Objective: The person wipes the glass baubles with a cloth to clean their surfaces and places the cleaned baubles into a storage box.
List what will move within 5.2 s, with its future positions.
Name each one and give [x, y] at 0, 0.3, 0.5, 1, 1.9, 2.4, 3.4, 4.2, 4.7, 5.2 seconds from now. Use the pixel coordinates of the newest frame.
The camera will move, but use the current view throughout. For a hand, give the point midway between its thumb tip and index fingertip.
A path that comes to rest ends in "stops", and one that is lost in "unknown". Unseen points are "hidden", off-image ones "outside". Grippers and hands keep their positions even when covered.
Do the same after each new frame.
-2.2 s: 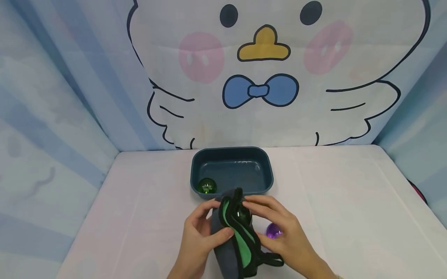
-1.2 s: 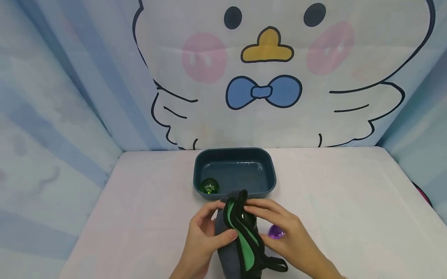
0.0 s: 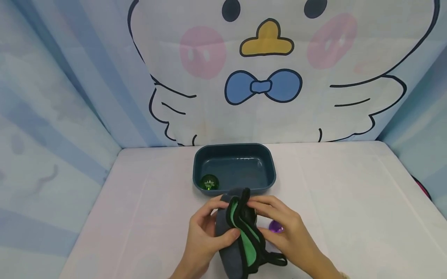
grey and green cloth: [241, 235] [242, 236] [241, 236] [241, 239] [227, 239] [219, 241] [215, 243] [222, 248] stops
green glass bauble: [249, 215] [248, 214] [250, 215] [253, 225] [247, 215] [243, 194] [234, 178] [236, 182] [234, 183] [229, 183]
left hand: [236, 215] [237, 216] [236, 216] [236, 216] [224, 212] [217, 217] [212, 220] [218, 225] stops
right hand: [250, 213] [251, 211] [251, 212] [248, 217] [244, 201] [238, 185] [230, 173] [232, 178] [233, 175] [238, 178]

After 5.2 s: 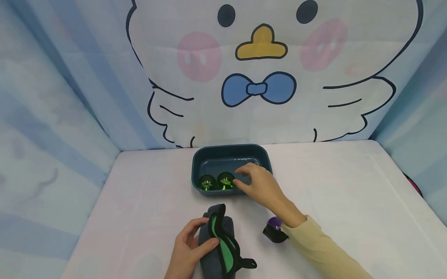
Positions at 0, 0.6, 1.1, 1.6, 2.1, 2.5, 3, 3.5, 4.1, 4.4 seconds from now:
grey and green cloth: [220, 246] [218, 247] [215, 245] [216, 245] [217, 246] [217, 242] [224, 239] [230, 236] [232, 230] [235, 230]
green glass bauble: [226, 181] [217, 171] stops
purple glass bauble: [276, 225] [276, 225] [276, 225] [277, 228] [277, 227] [272, 225] [256, 222] [243, 215] [240, 208] [240, 204]
left hand: [217, 225] [215, 225] [212, 223] [213, 223] [214, 223] [214, 221] [218, 216] [220, 210] [223, 204] [227, 204]
right hand: [236, 178] [248, 198] [260, 221] [270, 230] [272, 226] [269, 223] [255, 220] [244, 215] [241, 208] [242, 205]

